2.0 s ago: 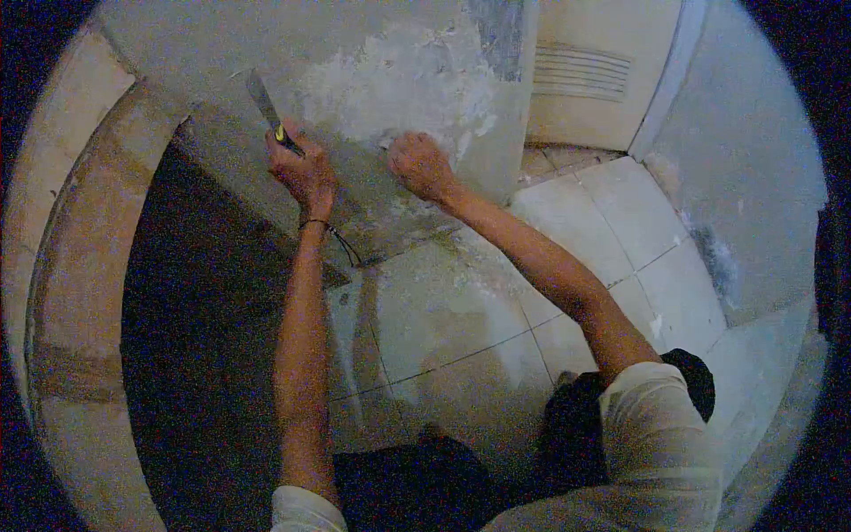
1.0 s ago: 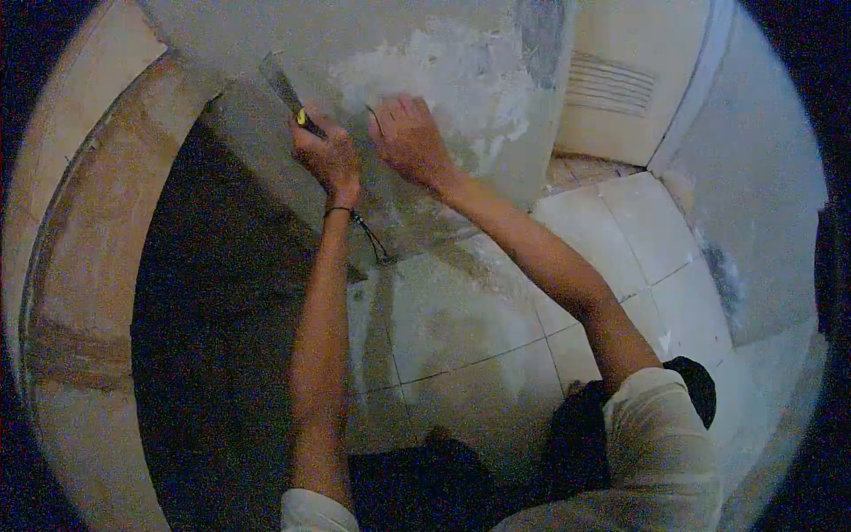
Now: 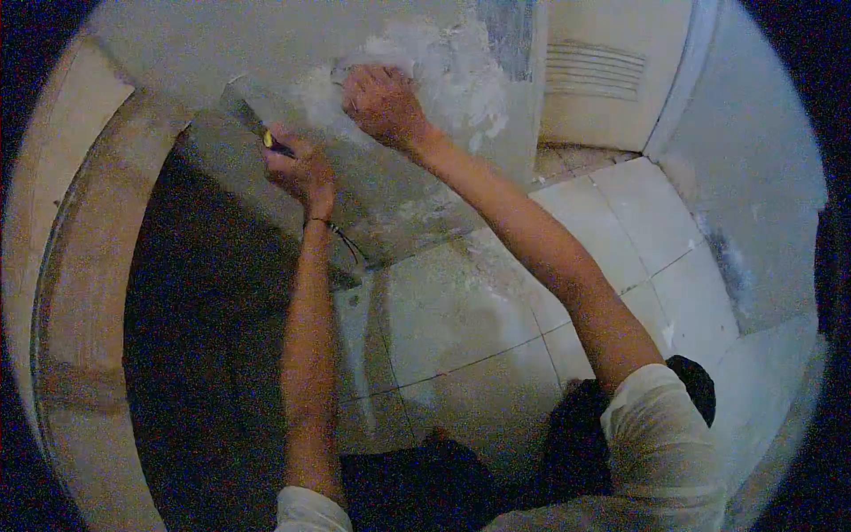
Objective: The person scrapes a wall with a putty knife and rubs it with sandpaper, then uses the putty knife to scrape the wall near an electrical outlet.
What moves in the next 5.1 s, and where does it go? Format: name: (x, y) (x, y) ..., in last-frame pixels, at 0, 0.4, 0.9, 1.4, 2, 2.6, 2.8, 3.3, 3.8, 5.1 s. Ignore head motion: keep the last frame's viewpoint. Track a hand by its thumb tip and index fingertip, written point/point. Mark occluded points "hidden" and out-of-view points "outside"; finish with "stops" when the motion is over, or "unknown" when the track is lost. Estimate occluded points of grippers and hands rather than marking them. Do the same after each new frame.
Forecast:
putty knife with black and yellow handle: (263, 132) (262, 130) (272, 132) (270, 130) (279, 115) (267, 104) (277, 108) (295, 98) (305, 93) (282, 112)
folded dark red sandpaper: (348, 74) (396, 168) (409, 62) (461, 82) (479, 128) (502, 118) (481, 27) (476, 118) (436, 36) (403, 135)
left hand: (279, 124)/(285, 131) (277, 124)/(282, 133) (285, 126)/(286, 130) (282, 124)/(285, 125) (292, 110)/(291, 120) (284, 96)/(291, 113) (292, 99)/(301, 112) (313, 92)/(312, 104) (319, 87)/(317, 102) (296, 107)/(301, 116)
right hand: (347, 97)/(352, 85) (398, 185)/(400, 176) (402, 84)/(410, 75) (449, 94)/(457, 87) (474, 140)/(479, 135) (514, 94)/(486, 98) (482, 27)/(483, 28) (470, 133)/(474, 127) (427, 57)/(436, 49) (392, 146)/(401, 136)

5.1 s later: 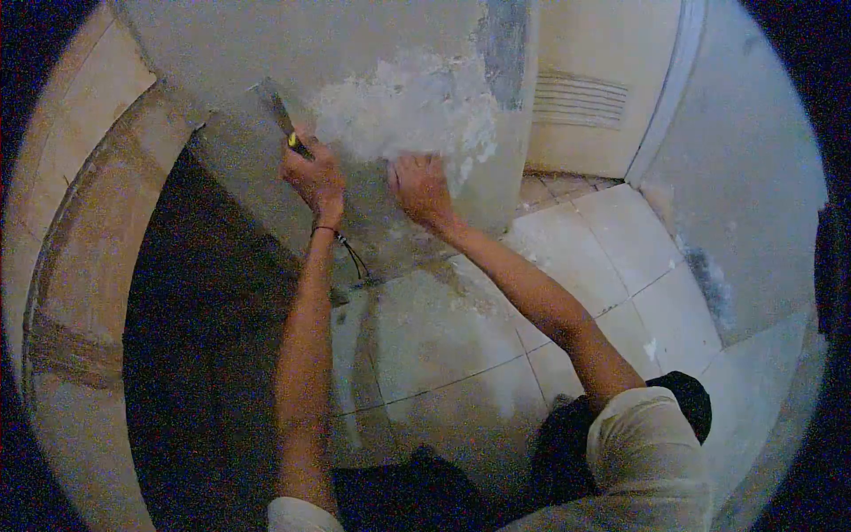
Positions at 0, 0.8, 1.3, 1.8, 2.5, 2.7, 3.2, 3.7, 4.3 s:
folded dark red sandpaper: (400, 162) (404, 110) (471, 127) (453, 90) (436, 116) (445, 125) (412, 60) (405, 64) (416, 97)
left hand: (303, 128)/(306, 138) (307, 126)/(310, 140) (311, 149)/(311, 158) (319, 122)/(321, 135) (319, 123)/(317, 138) (316, 125)/(311, 135) (318, 122)/(313, 133) stops
right hand: (390, 172)/(398, 164) (399, 121)/(403, 119) (463, 137)/(467, 128) (444, 96)/(447, 102) (421, 128)/(427, 121) (436, 130)/(441, 125) (403, 72)/(412, 68) (392, 82)/(404, 76) (403, 115)/(408, 105)

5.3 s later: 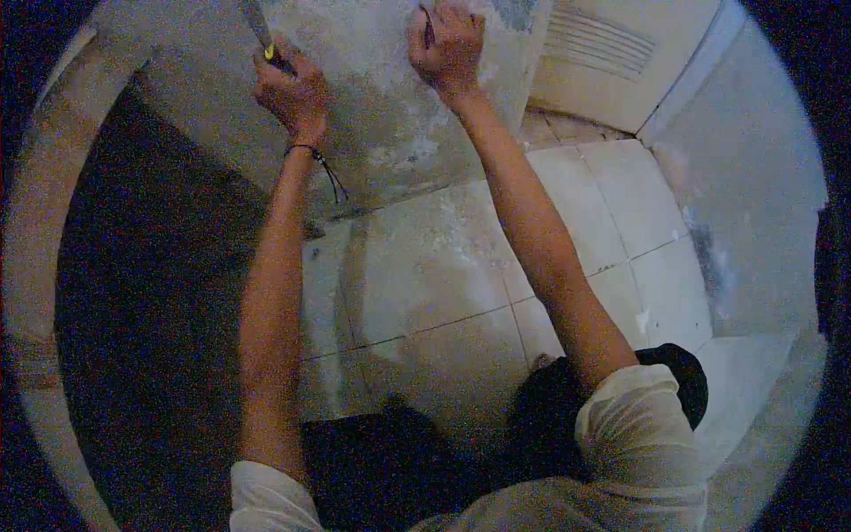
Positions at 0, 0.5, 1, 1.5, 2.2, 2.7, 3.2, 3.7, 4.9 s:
putty knife with black and yellow handle: (267, 45) (277, 35) (280, 42) (279, 44) (272, 50) (275, 51) (271, 54) (251, 63) (225, 74)
folded dark red sandpaper: (431, 21) (466, 41) (472, 27) outside (433, 70) (379, 27) (367, 16) (358, 98) (367, 93)
left hand: (278, 58)/(278, 73) (296, 28)/(289, 44) (299, 35)/(296, 51) (294, 35)/(296, 50) (288, 44)/(292, 53) (291, 43)/(294, 57) (288, 46)/(293, 54) (265, 54)/(271, 65) (242, 65)/(255, 72)
right hand: (415, 16)/(424, 11) (449, 44)/(455, 47) (457, 28)/(466, 22) outside (424, 80)/(428, 69) (366, 41)/(371, 27) (351, 36)/(360, 18) (351, 113)/(358, 101) (355, 105)/(363, 95)

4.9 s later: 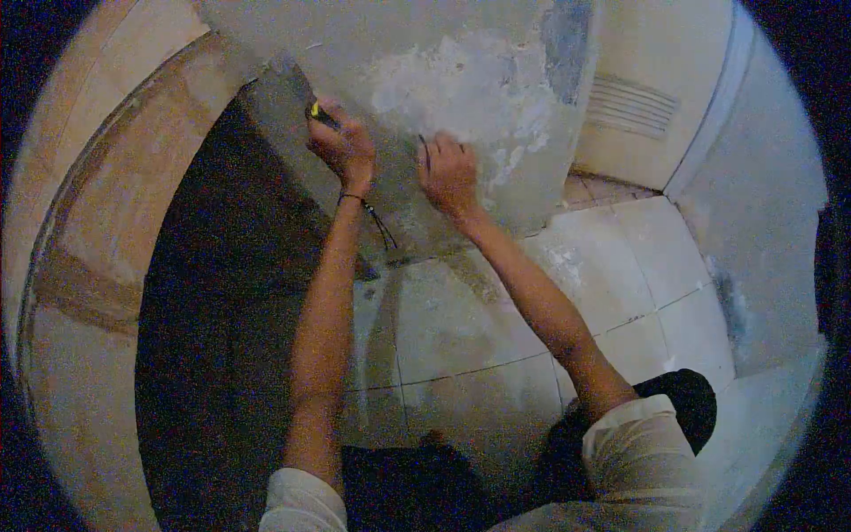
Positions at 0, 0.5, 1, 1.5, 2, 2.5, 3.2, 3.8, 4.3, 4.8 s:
putty knife with black and yellow handle: (311, 102) (335, 102) (339, 102) (353, 101) (351, 102) (326, 76) (295, 60) (258, 45) (473, 41) (519, 75)
folded dark red sandpaper: (427, 144) (415, 96) (463, 114) (489, 106) (483, 118) outside (81, 142) (98, 117) stops
left hand: (329, 97)/(336, 108) (354, 98)/(349, 105) (354, 98)/(353, 105) (364, 95)/(367, 105) (369, 95)/(369, 106) (332, 64)/(365, 85) (287, 64)/(310, 78) (253, 33)/(309, 44) (470, 17)/(511, 37) (382, 27)/(345, 14)
right hand: (419, 152)/(425, 144) (424, 102)/(428, 96) (454, 129)/(460, 120) (481, 115)/(484, 111) (481, 133)/(484, 126) outside (80, 138)/(90, 131) (359, 2)/(366, 2) (503, 91)/(492, 100) (533, 93)/(522, 76)

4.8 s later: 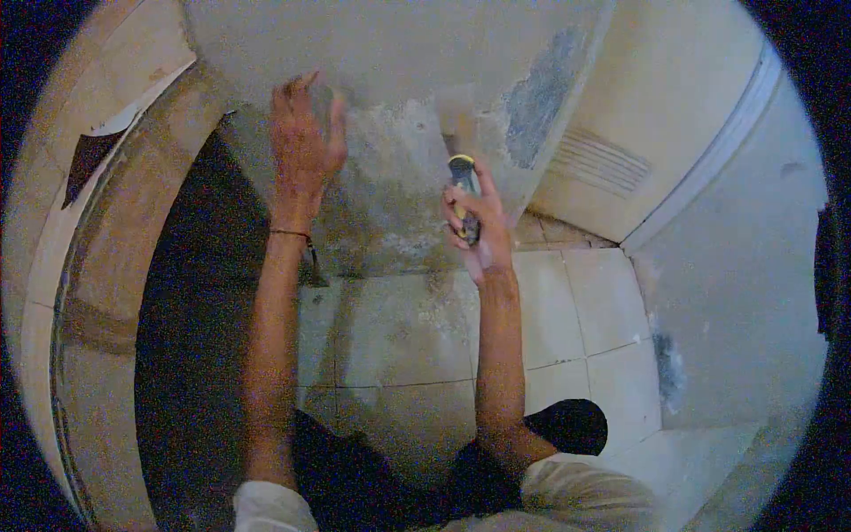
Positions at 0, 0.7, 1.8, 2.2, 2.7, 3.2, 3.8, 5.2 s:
putty knife with black and yellow handle: (460, 158) (415, 213) (406, 213) (402, 207) (411, 212) (405, 219) (410, 144) (431, 158)
left hand: (344, 97)/(319, 71) (359, 174)/(326, 141) (343, 171)/(318, 134) (345, 171)/(323, 139) (346, 186)/(341, 157) (349, 173)/(326, 138) (355, 169)/(334, 136) (364, 172)/(343, 137)
right hand: (463, 183)/(467, 155) (426, 214)/(417, 204) (420, 217)/(405, 214) (416, 213)/(403, 206) (424, 215)/(409, 207) (425, 220)/(405, 222) (420, 146)/(427, 132) (481, 124)/(469, 153)

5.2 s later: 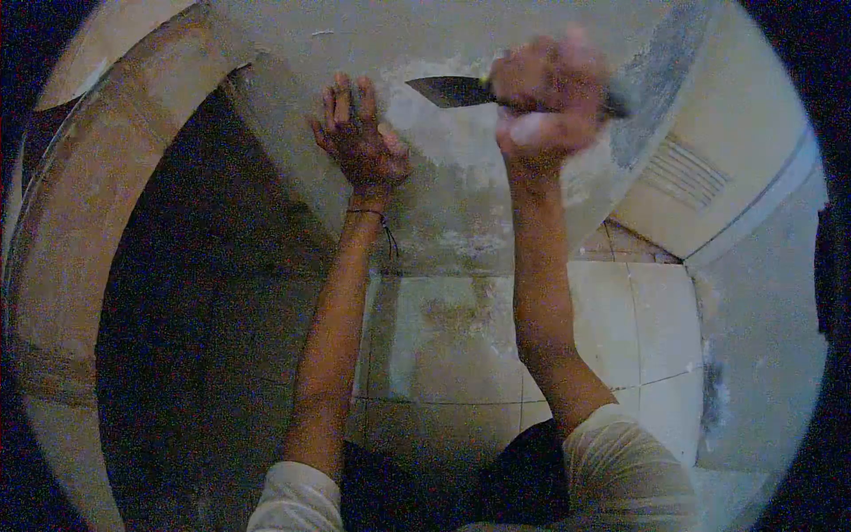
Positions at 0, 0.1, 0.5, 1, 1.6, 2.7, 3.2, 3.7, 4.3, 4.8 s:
putty knife with black and yellow handle: (489, 90) (467, 97) (478, 100) (460, 104) (474, 100) (462, 107) (454, 104) (440, 114) (437, 113) (452, 103)
left hand: (393, 126)/(364, 78) (395, 126)/(367, 78) (395, 124)/(367, 75) (390, 129)/(360, 80) (399, 123)/(373, 71) (391, 130)/(350, 80) (385, 130)/(345, 88) (389, 131)/(348, 83) stops
right hand: (576, 42)/(552, 91) (540, 48)/(524, 82) (549, 61)/(544, 103) (482, 90)/(518, 112) (570, 103)/(550, 127) (540, 112)/(524, 133) (538, 78)/(521, 120) (504, 80)/(502, 116) (504, 90)/(505, 117) (521, 107)/(519, 133)

